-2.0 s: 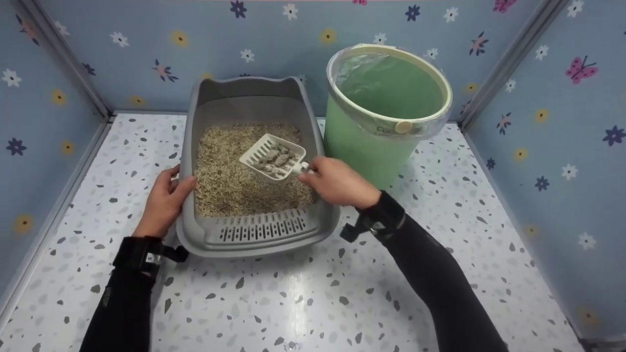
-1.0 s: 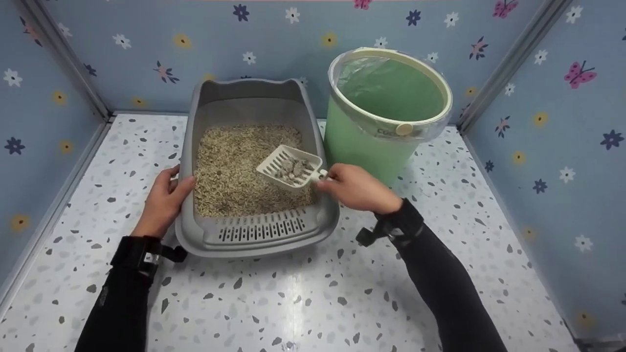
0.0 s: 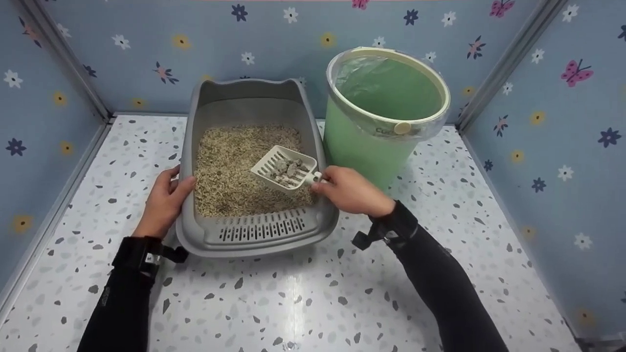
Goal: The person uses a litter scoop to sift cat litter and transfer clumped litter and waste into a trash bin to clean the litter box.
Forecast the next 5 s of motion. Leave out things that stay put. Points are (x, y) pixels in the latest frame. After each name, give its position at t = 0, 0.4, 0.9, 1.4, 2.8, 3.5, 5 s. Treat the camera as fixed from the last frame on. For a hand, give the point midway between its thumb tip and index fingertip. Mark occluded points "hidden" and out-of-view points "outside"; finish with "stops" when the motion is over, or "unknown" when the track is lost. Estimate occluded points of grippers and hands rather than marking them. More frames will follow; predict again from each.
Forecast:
white slotted litter scoop: (288, 168) (295, 158) (307, 121) (356, 82) (386, 83) (363, 54) (245, 164)
bunch of gray litter clumps: (287, 170) (289, 157) (310, 120) (354, 82) hidden hidden hidden
right hand: (310, 184) (314, 172) (341, 139) (384, 106) (414, 96) (385, 87) (270, 174)

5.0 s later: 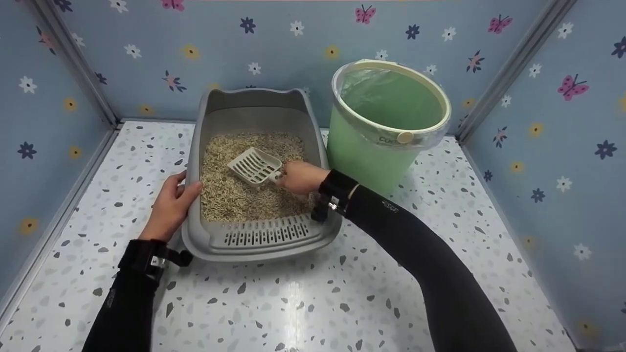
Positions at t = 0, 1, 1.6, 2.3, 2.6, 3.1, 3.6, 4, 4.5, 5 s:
white slotted litter scoop: (258, 168) (264, 194) stops
gray plastic litter box: (259, 175) (260, 175) (254, 177) (242, 180) (233, 185) (233, 185) (228, 189) (228, 191) (236, 181) (231, 182)
left hand: (188, 171) (180, 183) (177, 193) (160, 222) (130, 204) (148, 223) (131, 214) (136, 231) (134, 208) (126, 215)
right hand: (274, 180) (326, 180) (316, 198) (307, 188) (284, 207) (307, 181) (312, 201) (325, 197) (330, 200) (323, 205)

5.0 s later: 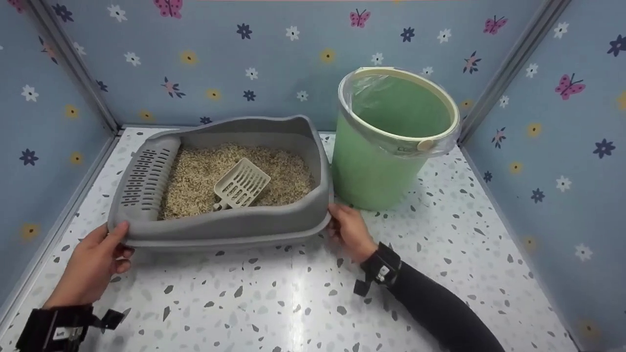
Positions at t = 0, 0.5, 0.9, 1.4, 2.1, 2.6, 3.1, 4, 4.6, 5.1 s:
gray plastic litter box: (227, 184) (222, 188) (230, 196) (236, 196) (250, 196) (256, 195) (266, 194) (270, 197) stops
left hand: (123, 216) (129, 214) (131, 190) (154, 191) (162, 175) (171, 181) (188, 171) stops
right hand: (318, 207) (314, 199) (303, 237) (326, 207) (334, 223) (330, 229) (332, 244) (338, 248) stops

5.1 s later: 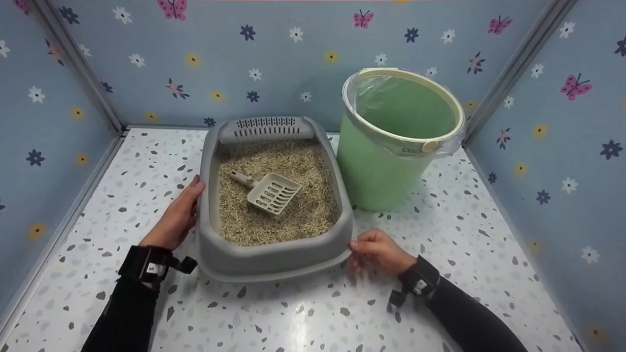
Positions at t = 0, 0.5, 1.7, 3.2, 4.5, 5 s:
white slotted litter scoop: (269, 192) (269, 192) (272, 199) (263, 194) (236, 157) (249, 152)
right hand: (344, 248) (358, 233) (256, 183) (280, 164) (253, 150) (270, 155)

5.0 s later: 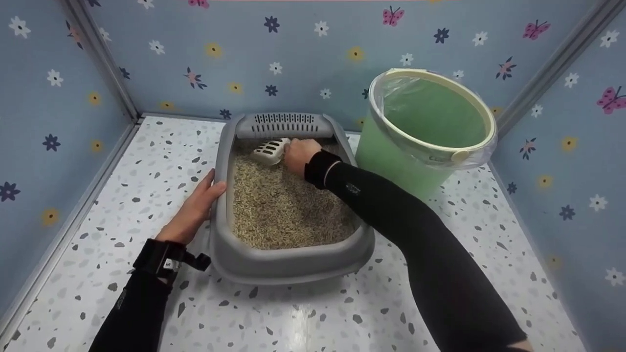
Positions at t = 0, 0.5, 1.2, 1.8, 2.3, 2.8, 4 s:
white slotted litter scoop: (272, 152) (292, 160) (277, 150) (307, 148) (303, 148) (298, 149) (313, 164)
right hand: (287, 152) (307, 173) (287, 150) (310, 164) unknown

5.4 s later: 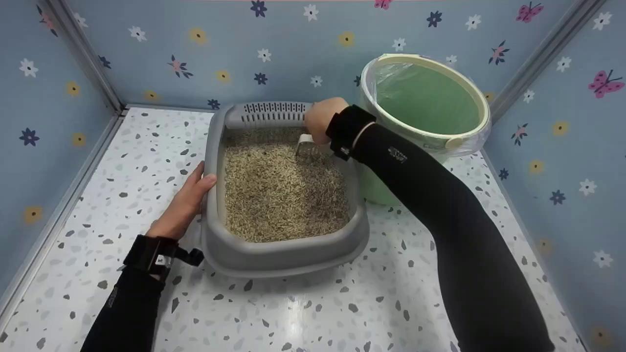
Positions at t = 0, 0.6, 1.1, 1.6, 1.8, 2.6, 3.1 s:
white slotted litter scoop: (308, 148) (307, 147) (305, 146) (304, 146) (301, 144) (254, 171) (247, 175)
right hand: (316, 126) (315, 122) (312, 122) (305, 122) (303, 122) (270, 160) (272, 162)

